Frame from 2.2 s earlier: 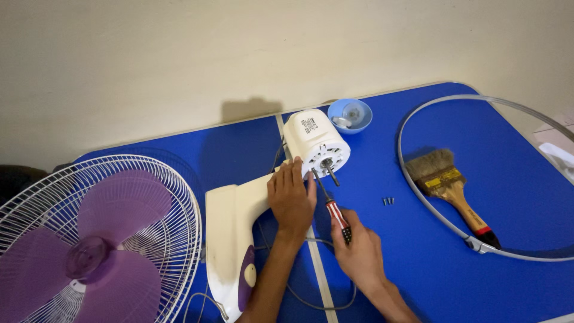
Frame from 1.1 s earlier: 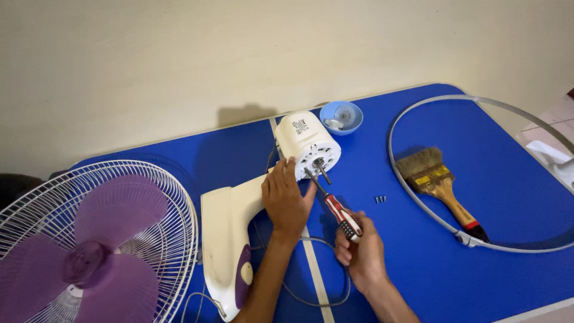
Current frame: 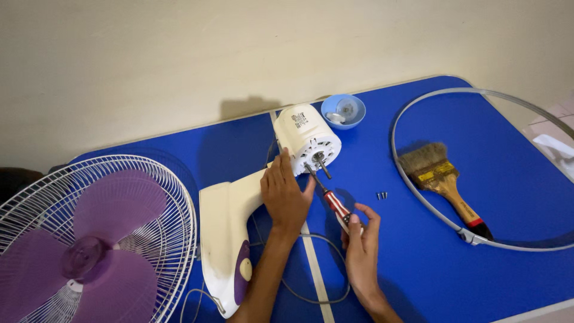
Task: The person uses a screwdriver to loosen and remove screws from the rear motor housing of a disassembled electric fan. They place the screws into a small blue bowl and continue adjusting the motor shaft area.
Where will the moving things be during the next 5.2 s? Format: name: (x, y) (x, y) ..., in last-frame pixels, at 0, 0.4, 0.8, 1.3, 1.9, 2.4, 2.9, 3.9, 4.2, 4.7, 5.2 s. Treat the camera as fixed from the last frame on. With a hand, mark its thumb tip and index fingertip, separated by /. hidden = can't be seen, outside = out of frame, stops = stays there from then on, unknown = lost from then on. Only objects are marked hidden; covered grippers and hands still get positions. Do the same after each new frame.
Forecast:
left hand: (312, 175)/(285, 151) (311, 176)/(286, 150) (310, 175)/(286, 151) (310, 176)/(285, 151) (311, 177)/(286, 150) (314, 182)/(316, 171) (315, 185)/(316, 173) (318, 188)/(319, 178) (318, 186)/(313, 184) (314, 185)/(316, 177) (314, 187)/(316, 175)
right hand: (353, 219)/(356, 208) (350, 221)/(354, 209) (349, 220)/(357, 208) (352, 221)/(357, 208) (342, 223)/(357, 207) (342, 222)/(354, 206) (344, 225)/(350, 207) (344, 221)/(352, 203) (339, 222)/(343, 207) (350, 216)/(339, 205) (332, 225)/(342, 207)

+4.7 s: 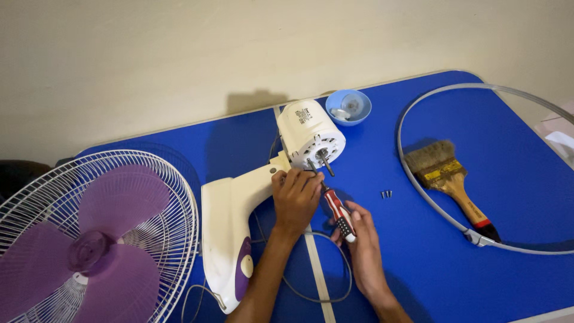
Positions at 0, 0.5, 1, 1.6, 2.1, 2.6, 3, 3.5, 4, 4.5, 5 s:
left hand: (320, 182)/(321, 175) (319, 185)/(322, 172) (319, 184)/(319, 174) (318, 183)/(319, 174) (319, 182)/(317, 176) (316, 181)/(317, 174) (313, 182)/(319, 171) (316, 182)/(316, 171) (313, 179)/(312, 168) (308, 177)/(303, 161) (310, 176)/(304, 161)
right hand: (356, 215)/(345, 203) (337, 223)/(348, 205) (339, 224)/(351, 202) (335, 225)/(339, 205) (350, 217)/(335, 205) (350, 217)/(334, 204) (336, 222)/(342, 198) (337, 224)/(343, 199) (338, 224)/(340, 203) (343, 225)/(345, 203) (345, 226)/(351, 201)

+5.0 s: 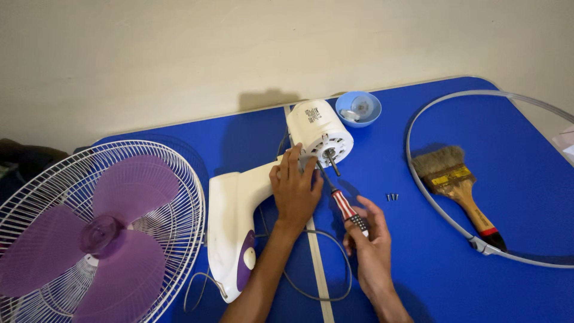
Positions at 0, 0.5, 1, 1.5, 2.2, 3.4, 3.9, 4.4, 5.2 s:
screwdriver with stars-and-stripes handle: (342, 201) (342, 200) (338, 202) (338, 202) (338, 204) (326, 208) (327, 210) (340, 216) (330, 206)
left hand: (318, 174)/(313, 158) (323, 175)/(316, 156) (325, 173)/(313, 157) (324, 175)/(312, 157) (324, 172)/(319, 176) (326, 187)/(324, 193) (321, 187)/(326, 191) (335, 195)/(339, 196) (323, 176)/(327, 177)
right hand: (350, 224)/(358, 200) (356, 217)/(354, 202) (346, 218)/(340, 207) (358, 213)/(339, 211) (335, 229)/(344, 202) (325, 236)/(343, 208) (330, 239)/(346, 207) (344, 225)/(336, 219) (337, 212)/(325, 208)

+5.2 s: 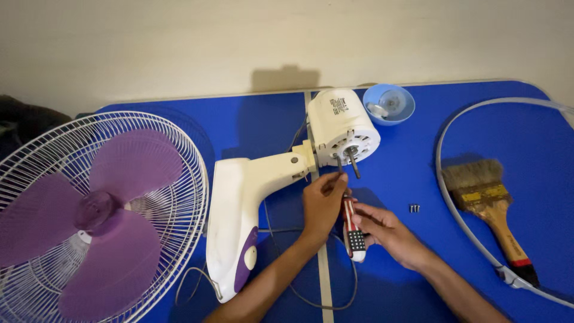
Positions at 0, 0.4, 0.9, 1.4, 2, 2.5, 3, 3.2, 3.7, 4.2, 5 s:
right hand: (356, 218)/(342, 210) (356, 219)/(341, 213) (356, 219)/(341, 212) (359, 224)/(351, 222) (356, 221)/(343, 225) (358, 230)/(346, 222) (355, 226)/(347, 219) (367, 222)/(348, 218) (358, 227)/(346, 224) (360, 226)/(347, 226) (359, 228)/(341, 218)

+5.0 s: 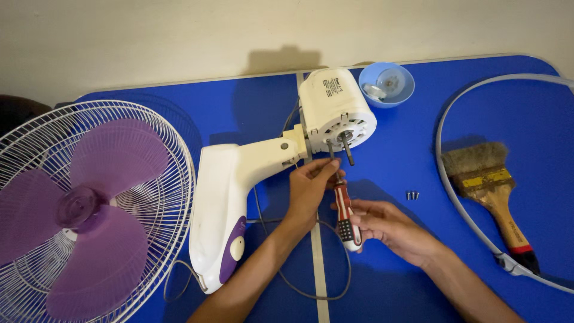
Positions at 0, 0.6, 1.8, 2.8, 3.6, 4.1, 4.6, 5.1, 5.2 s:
screwdriver with stars-and-stripes handle: (343, 197) (342, 205) (350, 197) (349, 204) (409, 226) (423, 220) stops
left hand: (336, 164)/(340, 163) (340, 166)/(346, 170) (339, 161)/(342, 164) (337, 165)/(348, 173) (318, 154)/(308, 129) (321, 135)/(311, 106) (318, 135)/(309, 112) stops
right hand: (353, 215)/(334, 205) (347, 225)/(334, 223) (349, 219)/(343, 216) (350, 231)/(340, 216) (411, 247)/(416, 219) (345, 188)/(336, 180) (327, 143)/(324, 143) stops

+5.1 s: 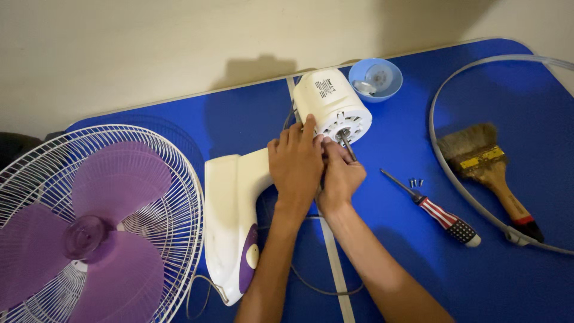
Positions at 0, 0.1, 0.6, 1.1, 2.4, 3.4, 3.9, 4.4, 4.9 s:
left hand: (320, 139)/(309, 117) (320, 139)/(309, 117) (319, 139)/(309, 119) (321, 137)/(307, 130) (322, 135)/(306, 127) (317, 135)/(305, 124) (317, 136)/(305, 124) (320, 136)/(308, 125) (323, 139)/(309, 122)
right hand: (328, 141)/(324, 143) (329, 142)/(325, 143) (330, 140)/(326, 147) (329, 144)/(324, 146) (329, 140)/(326, 143) (325, 142)/(325, 140) (328, 143)/(325, 142) (333, 164)/(327, 164) (441, 182)/(446, 176)

